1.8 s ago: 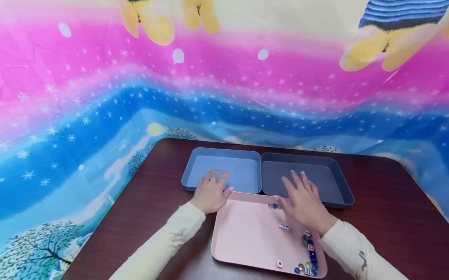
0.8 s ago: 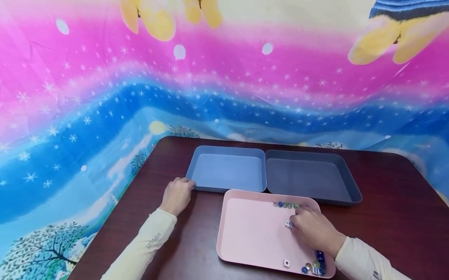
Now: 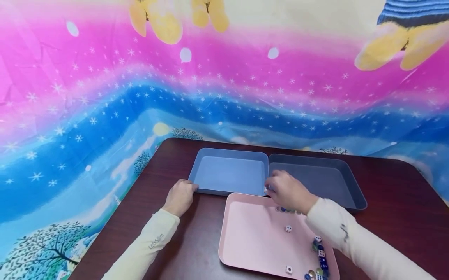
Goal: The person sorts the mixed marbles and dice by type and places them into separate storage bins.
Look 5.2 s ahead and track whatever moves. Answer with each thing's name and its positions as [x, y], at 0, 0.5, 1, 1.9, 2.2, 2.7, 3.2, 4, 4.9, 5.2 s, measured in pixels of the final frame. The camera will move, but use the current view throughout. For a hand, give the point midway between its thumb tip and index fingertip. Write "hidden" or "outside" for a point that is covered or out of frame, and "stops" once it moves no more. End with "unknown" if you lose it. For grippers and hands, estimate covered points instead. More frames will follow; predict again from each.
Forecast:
white die: [267, 189] [246, 173] [252, 175] [261, 177] stops
white die: [288, 228] [288, 228] [288, 228] [288, 228] [289, 228] [284, 212] [259, 177] hidden [241, 177] [241, 177]
right hand: [268, 193] [246, 177] [249, 175] [293, 213] [293, 232] [286, 216] [259, 180] [244, 173] [309, 209] [321, 237]

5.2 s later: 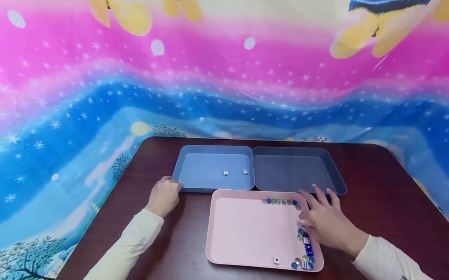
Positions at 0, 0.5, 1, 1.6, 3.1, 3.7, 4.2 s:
white die: [303, 227] [302, 227] [292, 212] [245, 179] [229, 171] stops
right hand: [306, 226] [304, 230] [295, 217] [249, 183] [272, 226] [279, 264] [278, 261]

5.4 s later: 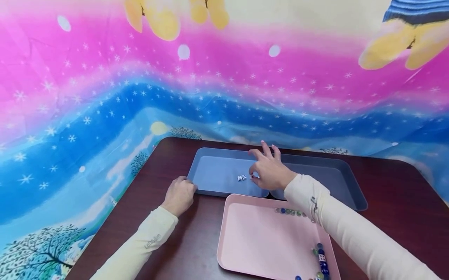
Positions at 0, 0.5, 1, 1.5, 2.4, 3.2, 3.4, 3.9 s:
white die: [252, 177] [247, 186] stops
white die: [322, 257] [322, 257] [322, 257] [322, 257] [321, 256] [295, 209] [288, 197] [259, 173]
right hand: [252, 179] [260, 177] [296, 207] [323, 252] [326, 260] [307, 228] [293, 202] [261, 176]

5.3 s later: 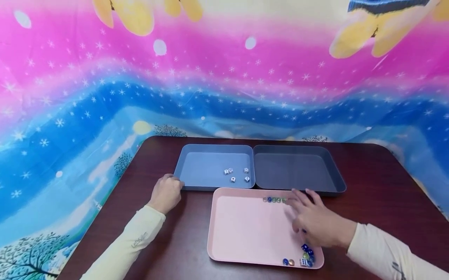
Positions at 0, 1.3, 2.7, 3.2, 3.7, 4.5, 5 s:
blue die: [305, 247] [279, 196] [241, 154] stops
blue die: [310, 252] [310, 252] [310, 252] [310, 252] [308, 252] [276, 195] [246, 165]
right hand: [303, 238] [283, 202] [271, 179] [306, 243] [314, 255] [279, 199] [249, 168]

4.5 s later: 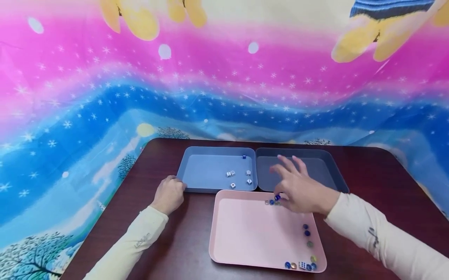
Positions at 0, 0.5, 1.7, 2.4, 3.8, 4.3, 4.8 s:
blue die: [278, 198] [248, 167] [235, 182] stops
white die: [302, 265] [302, 265] [302, 265] [300, 264] hidden [244, 172] [244, 172]
right hand: [281, 202] [251, 170] [288, 213] [304, 264] [252, 167] [261, 168] [283, 188]

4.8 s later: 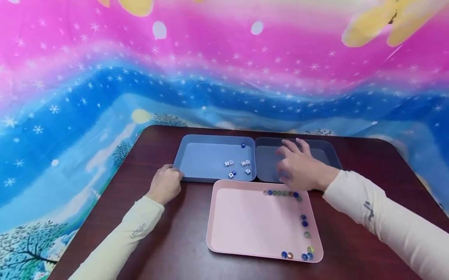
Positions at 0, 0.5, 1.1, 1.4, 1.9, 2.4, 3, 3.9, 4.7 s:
amber glass marble: [290, 255] [290, 255] [292, 256] [292, 256] [293, 200] [273, 164] [259, 162] stops
right hand: [285, 181] [292, 243] [293, 259] [296, 256] [295, 207] [276, 166] [281, 169] [273, 198] [274, 198]

